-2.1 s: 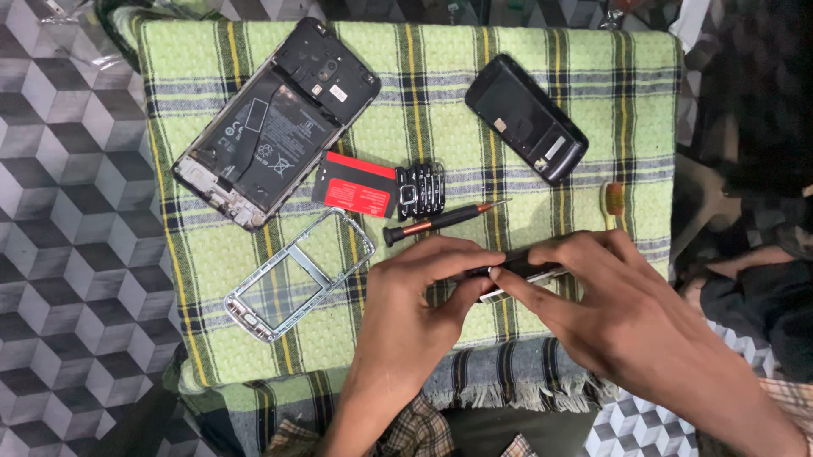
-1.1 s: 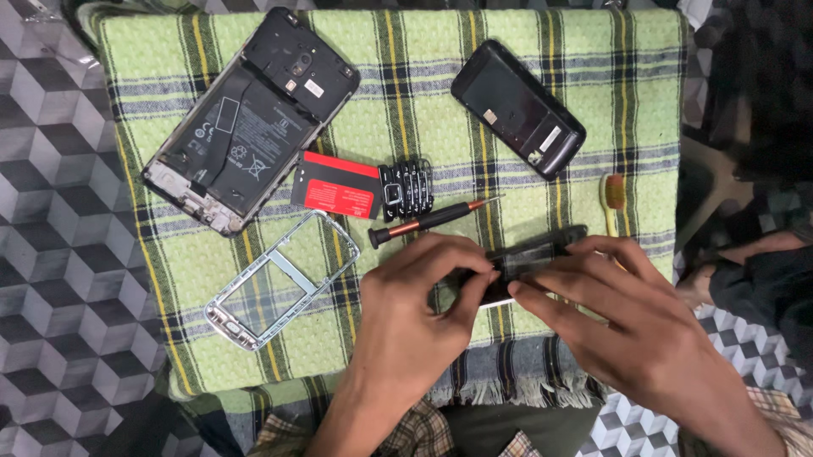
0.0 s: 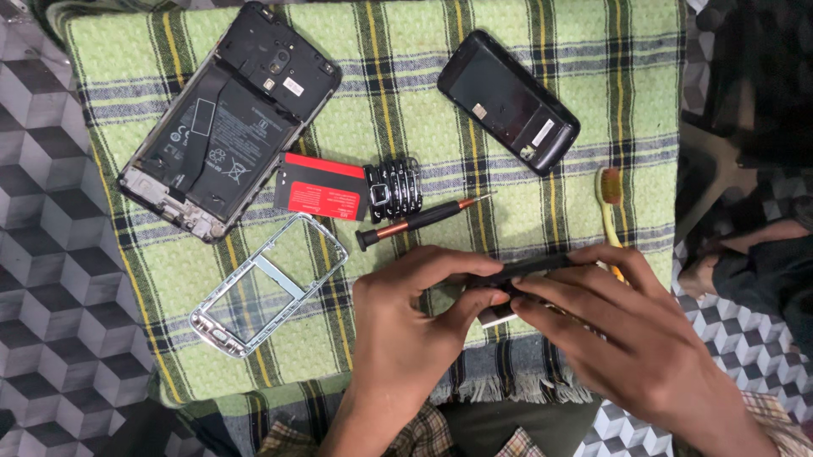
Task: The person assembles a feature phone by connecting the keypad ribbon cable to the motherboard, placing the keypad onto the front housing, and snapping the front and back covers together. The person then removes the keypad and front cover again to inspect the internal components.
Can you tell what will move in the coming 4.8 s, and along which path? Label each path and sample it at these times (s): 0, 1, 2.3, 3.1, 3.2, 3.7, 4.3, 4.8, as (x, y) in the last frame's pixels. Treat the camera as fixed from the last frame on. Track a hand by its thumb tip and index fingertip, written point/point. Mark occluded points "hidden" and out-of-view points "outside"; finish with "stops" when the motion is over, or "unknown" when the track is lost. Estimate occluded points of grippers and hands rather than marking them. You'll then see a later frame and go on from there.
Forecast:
black feature phone inner housing: (514, 270) (521, 272) (504, 260) (502, 257) (501, 257) (506, 259) (512, 254) (511, 264)
feature phone motherboard with screen and white key contacts: (521, 305) (523, 306) (516, 281) (509, 281) (508, 282) (526, 291) (529, 288) (532, 295)
left hand: (498, 295)/(491, 260) (488, 291)/(494, 271) (476, 271)/(470, 246) (474, 273)/(478, 250) (472, 271)/(479, 250) (471, 271)/(480, 247) (475, 269)/(476, 241) (470, 286)/(472, 256)
right hand: (539, 333)/(523, 298) (531, 342)/(516, 310) (520, 300)/(506, 273) (518, 298)/(500, 274) (521, 300)/(502, 274) (527, 308)/(506, 291) (525, 314)/(509, 293) (520, 317)/(505, 299)

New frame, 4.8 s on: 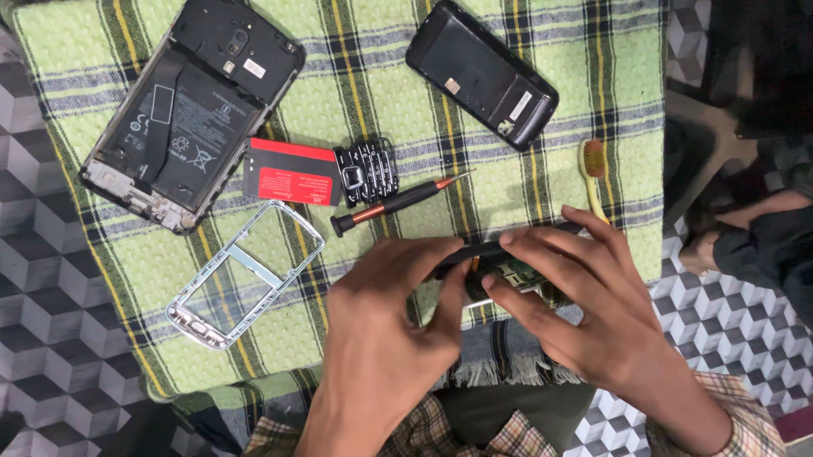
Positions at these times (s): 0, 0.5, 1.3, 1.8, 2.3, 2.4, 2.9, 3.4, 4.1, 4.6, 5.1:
black feature phone inner housing: (495, 249) (495, 244) (506, 244) (500, 243) (499, 229) (499, 227) (492, 222) (493, 236) hidden hidden (493, 245)
feature phone motherboard with screen and white key contacts: (518, 279) (515, 275) (514, 283) (509, 277) (510, 267) (511, 270) (510, 268) (503, 245) (497, 239) (515, 262) (505, 274)
left hand: (452, 272)/(453, 241) (448, 266)/(451, 236) (457, 268)/(461, 234) (456, 269)/(463, 236) (451, 255)/(460, 225) (450, 249)/(458, 219) (448, 248)/(440, 209) (449, 297)/(443, 255) (496, 326)/(436, 243) (459, 304)/(445, 230) (458, 305)/(443, 231)
right hand: (508, 302)/(490, 285) (504, 298)/(492, 282) (505, 293)/(510, 292) (511, 302)/(492, 276) (509, 301)/(494, 270) (500, 312)/(496, 271) (520, 290)/(501, 267) (534, 285)/(476, 247) (556, 248)/(481, 217) (549, 287)/(499, 228) (482, 318)/(473, 234)

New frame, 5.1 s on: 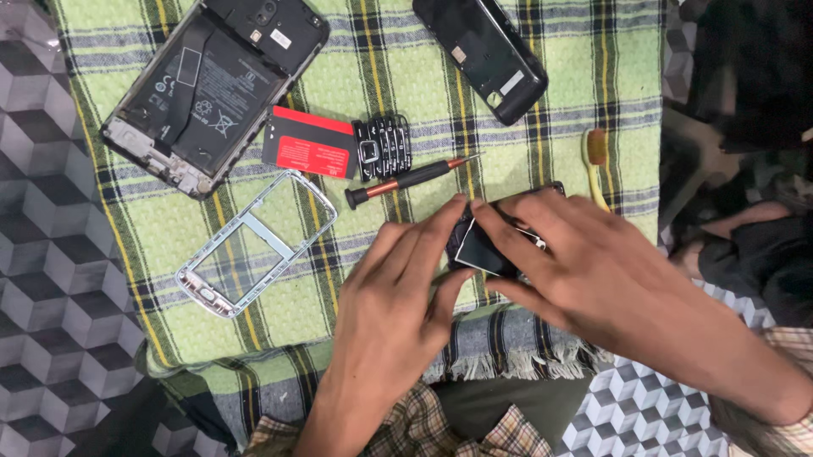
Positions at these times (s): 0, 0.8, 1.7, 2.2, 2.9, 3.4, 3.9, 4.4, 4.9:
black feature phone inner housing: (502, 216) (489, 227) (488, 224) (484, 232) (483, 243) (478, 248) (488, 231) (498, 213) (498, 213)
feature phone motherboard with screen and white key contacts: (511, 248) (526, 215) (532, 215) (522, 221) (516, 226) (510, 227) (507, 225) (534, 232) (554, 234)
left hand: (466, 273)/(457, 195) (445, 240)/(459, 198) (430, 245)/(471, 212) (421, 254)/(461, 218) (452, 250)/(459, 229) (445, 256)/(456, 234) (449, 266)/(452, 248) (479, 283)/(476, 260) (496, 294)/(484, 311)
right hand: (487, 291)/(481, 209) (553, 251)/(506, 200) (558, 254)/(516, 227) (552, 259)/(509, 234) (542, 259)/(503, 234) (544, 258)/(491, 235) (540, 255)/(493, 226) (532, 282)/(520, 270) (542, 312)/(532, 299)

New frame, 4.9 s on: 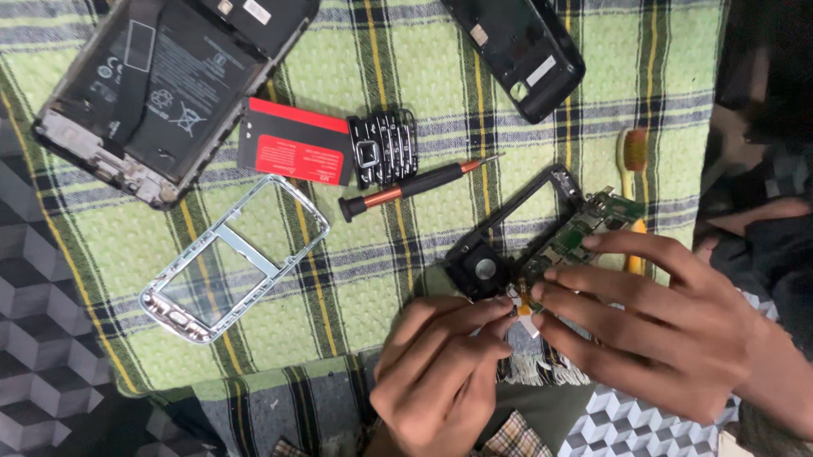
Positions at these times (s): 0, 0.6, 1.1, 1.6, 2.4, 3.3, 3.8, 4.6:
black feature phone inner housing: (516, 231) (516, 231) (502, 224) (492, 233) (485, 227) (456, 226) (493, 189) (501, 222)
feature phone motherboard with screen and white key contacts: (574, 250) (580, 250) (528, 240) (516, 245) (516, 229) (512, 221) (515, 225) (520, 232)
left hand: (505, 316)/(492, 337) (503, 315)/(495, 329) (443, 263)/(441, 233) (436, 282)/(451, 242) (444, 236)/(454, 227) (419, 271)/(441, 233) (440, 239)/(438, 240) (455, 232)/(454, 208)
right hand: (556, 336)/(545, 321) (558, 340)/(564, 323) (546, 300)/(526, 291) (559, 295)/(508, 262) (537, 277)/(491, 250) (538, 263)/(494, 240) (588, 279)/(524, 247) (544, 257)/(492, 249)

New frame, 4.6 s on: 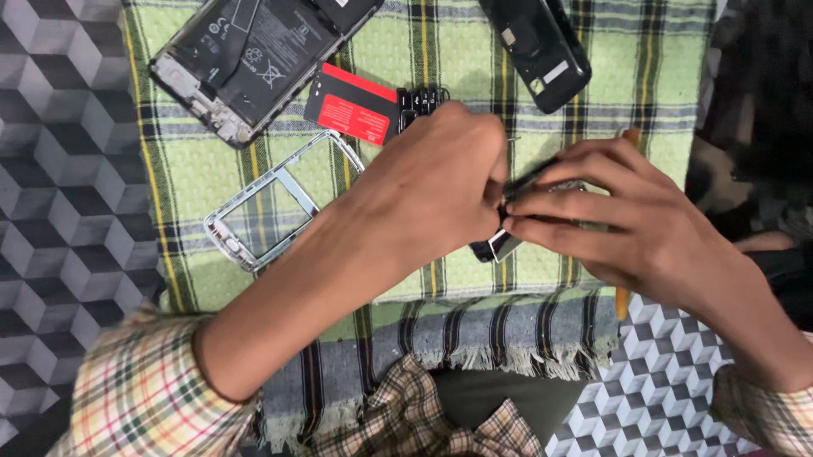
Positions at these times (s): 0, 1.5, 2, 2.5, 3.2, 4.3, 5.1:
black feature phone inner housing: (523, 203) (507, 208) (510, 213) (508, 216) (506, 221) (505, 209) (521, 216)
left hand: (483, 208)/(484, 189) (491, 196)/(496, 141) (506, 213)/(500, 156) (506, 208)/(516, 158) (508, 203)/(508, 163) (470, 182)/(480, 175) (504, 271)/(483, 196)
right hand: (554, 246)/(512, 227) (565, 227)/(516, 225) (557, 224)/(521, 220) (555, 230)/(524, 223) (561, 230)/(519, 226) (555, 231)/(519, 222) (547, 239)/(531, 168)

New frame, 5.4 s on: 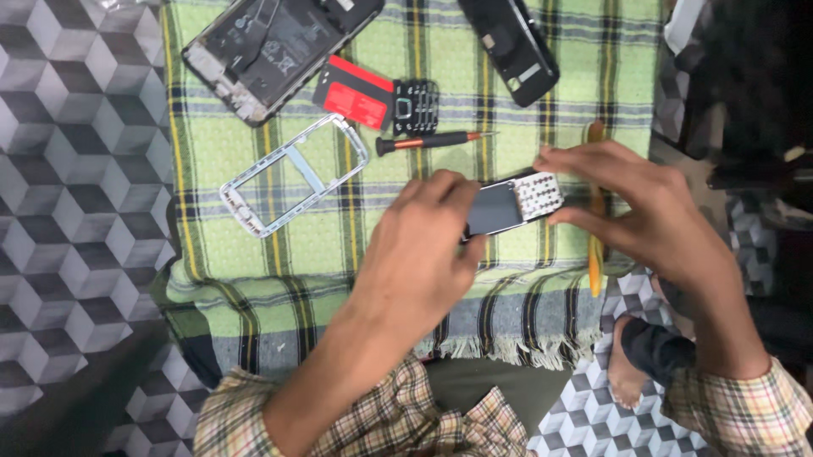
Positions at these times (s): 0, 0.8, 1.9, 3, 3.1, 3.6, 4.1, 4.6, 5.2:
black feature phone inner housing: (508, 206) (509, 212) (509, 215) (498, 212) (500, 211) (508, 212) (505, 216) (519, 273) (511, 276)
feature phone motherboard with screen and white key contacts: (513, 204) (514, 211) (513, 213) (510, 210) (512, 210) (517, 211) (516, 215) (519, 273) (513, 278)
left hand: (472, 239)/(473, 193) (485, 241)/(509, 184) (472, 241)/(496, 189) (517, 253)/(532, 225) (509, 259)/(534, 221) (523, 242)/(542, 202) (525, 261)/(538, 210) (476, 309)/(572, 263) (469, 293)/(572, 284)
right hand: (554, 226)/(539, 163) (557, 210)/(561, 177) (591, 233)/(598, 201) (563, 242)/(569, 225) (564, 241)/(570, 223) (569, 248)/(570, 221) (567, 247)/(570, 217) (588, 303)/(592, 278) (572, 326)/(589, 280)

